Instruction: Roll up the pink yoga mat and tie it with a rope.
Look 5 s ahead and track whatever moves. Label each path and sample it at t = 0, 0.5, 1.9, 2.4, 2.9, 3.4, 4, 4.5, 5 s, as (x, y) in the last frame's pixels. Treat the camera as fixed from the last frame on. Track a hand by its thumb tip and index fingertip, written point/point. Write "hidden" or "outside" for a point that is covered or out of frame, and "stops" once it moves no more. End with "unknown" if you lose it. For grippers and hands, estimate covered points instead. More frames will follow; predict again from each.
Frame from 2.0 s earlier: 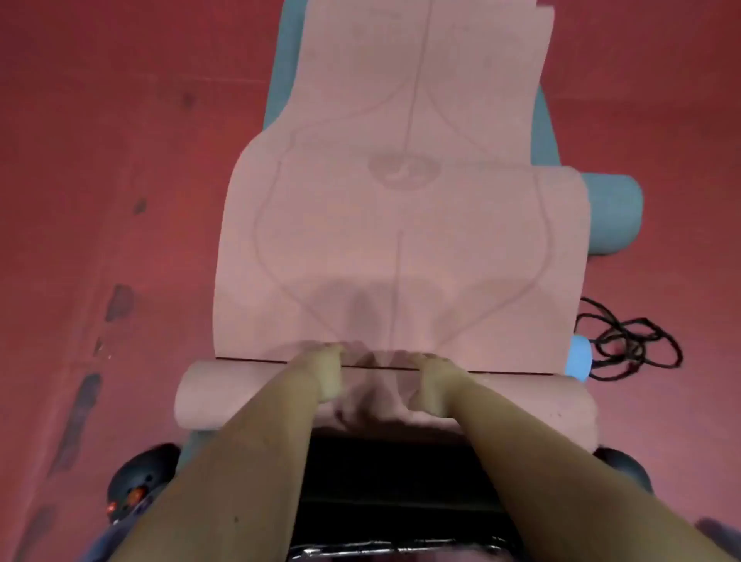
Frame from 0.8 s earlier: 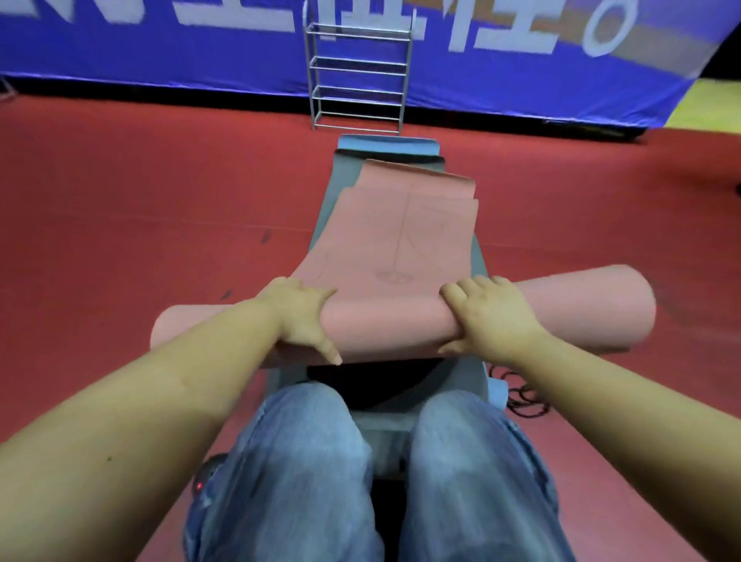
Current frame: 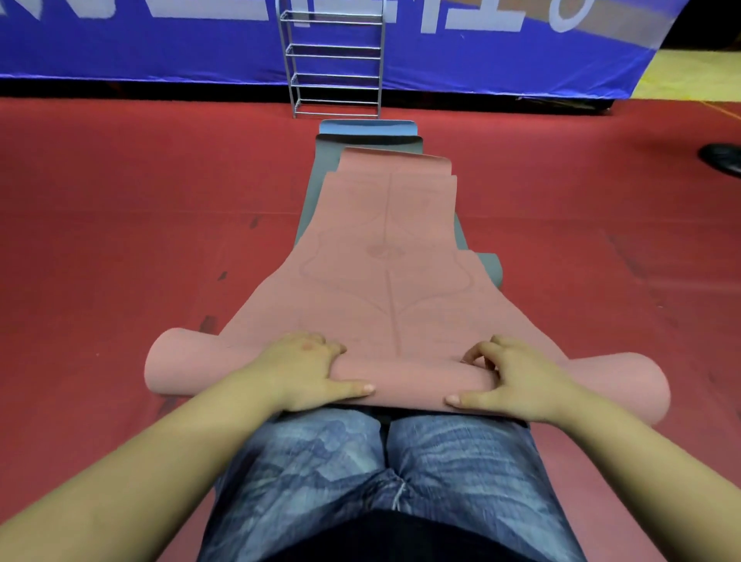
pink yoga mat: (394, 319) (394, 319) (387, 314) (383, 315) (384, 308) (379, 303) (384, 298) (381, 294) (382, 292)
left hand: (374, 387)/(349, 345) (376, 381)/(340, 333) (337, 411)/(322, 407) (356, 385)/(324, 391) (353, 367)/(320, 343) (354, 362)/(326, 367) (344, 358)/(334, 357) (345, 362)/(326, 361) (351, 355)/(322, 361)
right hand: (454, 400)/(458, 362) (468, 394)/(500, 357) (454, 396)/(466, 395) (437, 386)/(468, 399) (429, 361)/(466, 363) (425, 377)/(460, 365) (422, 382)/(460, 364) (419, 381)/(458, 368) (408, 362)/(441, 339)

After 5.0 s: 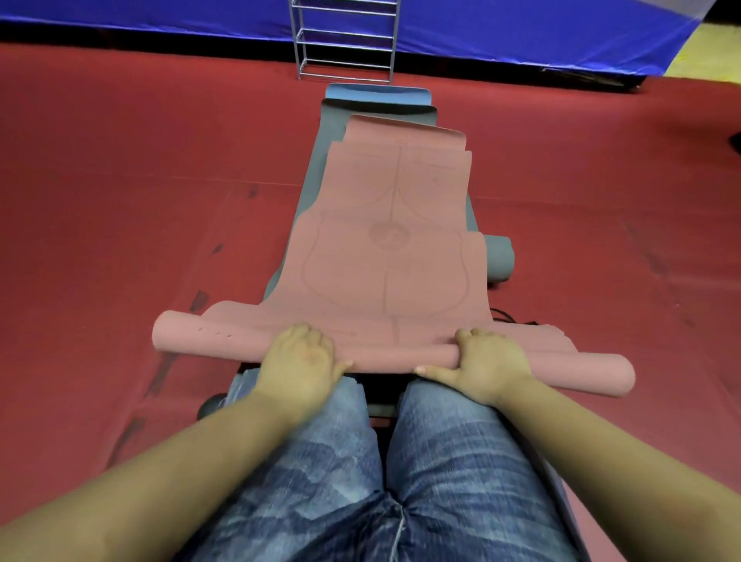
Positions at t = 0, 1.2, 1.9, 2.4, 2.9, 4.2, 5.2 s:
pink yoga mat: (389, 284) (391, 272) (390, 262) (389, 258) (390, 252) (390, 247) (442, 194)
left hand: (350, 354)/(318, 359) (364, 351)/(336, 325) (354, 351)/(333, 317) (344, 343)/(341, 314) (339, 332)/(343, 310) (333, 317)/(339, 297) (334, 198)/(345, 165)
right hand: (415, 366)/(452, 339) (428, 356)/(453, 328) (429, 344)/(448, 320) (432, 359)/(451, 323) (433, 347)/(442, 308) (430, 328)/(439, 295) (545, 251)/(570, 205)

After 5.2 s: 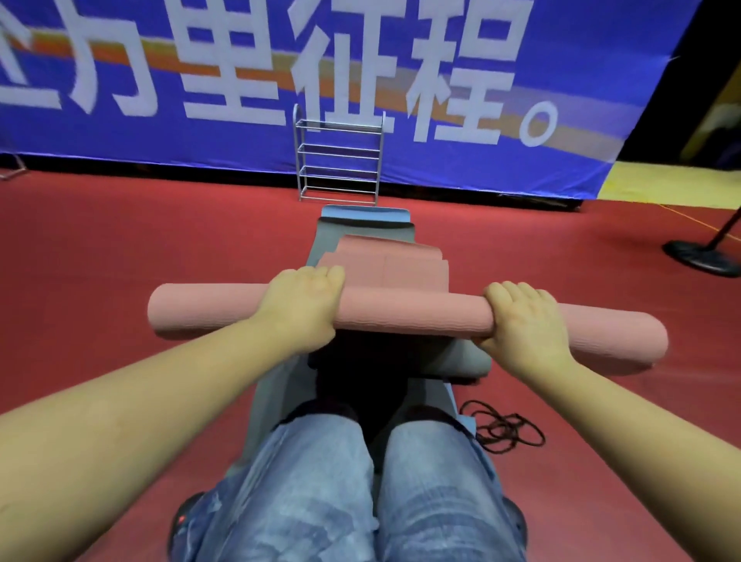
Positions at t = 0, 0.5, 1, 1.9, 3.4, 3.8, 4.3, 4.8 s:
pink yoga mat: (403, 304) (396, 445) (391, 467) (390, 452) (386, 419) (388, 412) (387, 396) (388, 388)
left hand: (326, 308)/(334, 285) (296, 491)/(310, 451) outside/(305, 518) outside/(327, 514) (352, 543)/(340, 472) (365, 509)/(354, 449) (372, 502)/(364, 434) (373, 478)/(370, 421)

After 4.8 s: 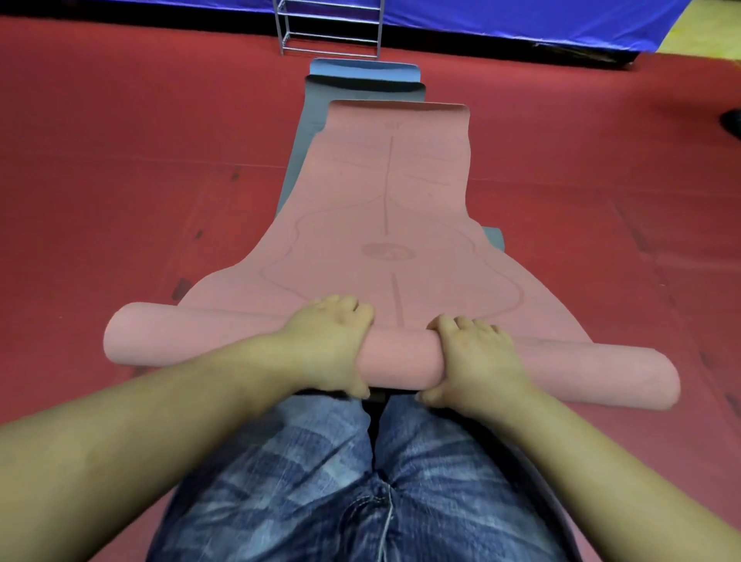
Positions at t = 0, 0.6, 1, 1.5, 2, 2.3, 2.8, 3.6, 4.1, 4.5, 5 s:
pink yoga mat: (391, 285) (390, 273) (387, 272) (389, 257) (387, 251) (387, 248) (386, 239) (380, 229) stops
left hand: (371, 386)/(367, 324) (367, 375)/(371, 308) (367, 360)/(372, 304) (372, 339)/(376, 288) (355, 331)/(368, 284) (366, 325)/(375, 276) (363, 302)/(368, 251) (354, 308)/(353, 241) (335, 289)/(347, 255) (335, 295)/(345, 262) (338, 287)/(345, 251)
right hand: (409, 390)/(423, 322) (407, 372)/(420, 309) (413, 383)/(418, 289) (407, 349)/(415, 276) (402, 328)/(404, 269) (408, 358)/(418, 287) (405, 316)/(413, 255) (417, 299)/(411, 260) (413, 300)/(414, 235) (419, 300)/(416, 254) (432, 305)/(427, 265)

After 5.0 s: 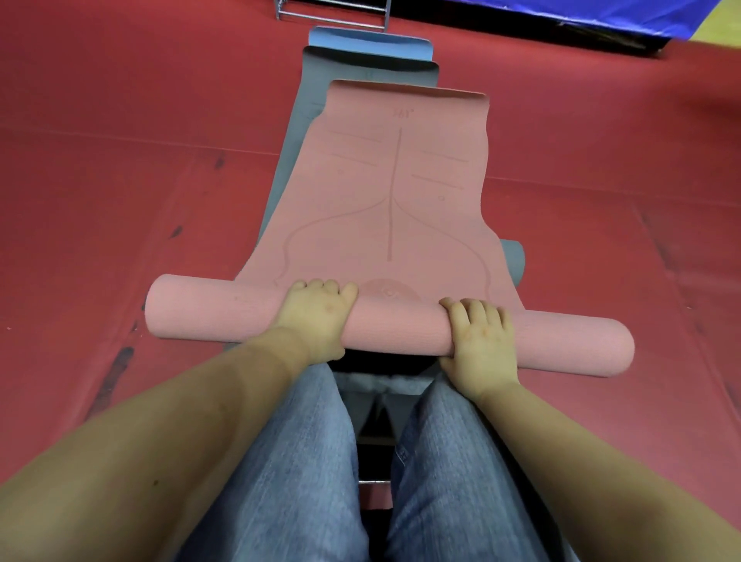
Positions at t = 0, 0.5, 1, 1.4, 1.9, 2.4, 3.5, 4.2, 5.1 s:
pink yoga mat: (389, 264) (465, 383) outside outside outside (432, 500) (417, 446) (407, 410) (415, 380)
left hand: (337, 339)/(347, 292) (316, 459)/(363, 351) outside outside outside outside/(383, 464) outside/(348, 401) (386, 486)/(345, 379) (399, 490)/(377, 353)
right hand: (453, 364)/(449, 312) (592, 477)/(668, 392) outside outside outside outside/(459, 472) outside/(449, 413) (442, 530)/(461, 391) (457, 463)/(463, 339)

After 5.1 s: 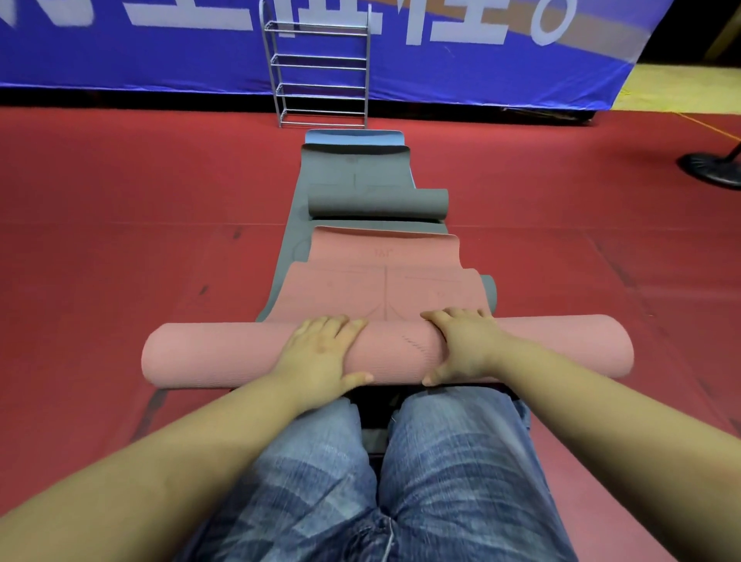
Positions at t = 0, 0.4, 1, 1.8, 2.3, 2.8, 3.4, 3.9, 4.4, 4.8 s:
pink yoga mat: (388, 327) (386, 320) (384, 309) (384, 304) (384, 302) (398, 250) (411, 343) (394, 461) (403, 456) (404, 433)
left hand: (379, 376)/(364, 316) (376, 347)/(367, 297) (362, 362)/(353, 295) (350, 355)/(354, 294) (347, 337)/(350, 285) (322, 313)/(319, 233) (322, 406)/(323, 299) outside/(366, 410) (374, 557)/(389, 397) (379, 503)/(388, 388)
right hand: (421, 380)/(420, 305) (411, 378)/(415, 307) (407, 374)/(412, 296) (409, 364)/(407, 294) (420, 341)/(410, 279) (468, 294)/(451, 195) (521, 408)/(519, 276) outside/(440, 401) outside/(425, 428) (438, 540)/(412, 372)

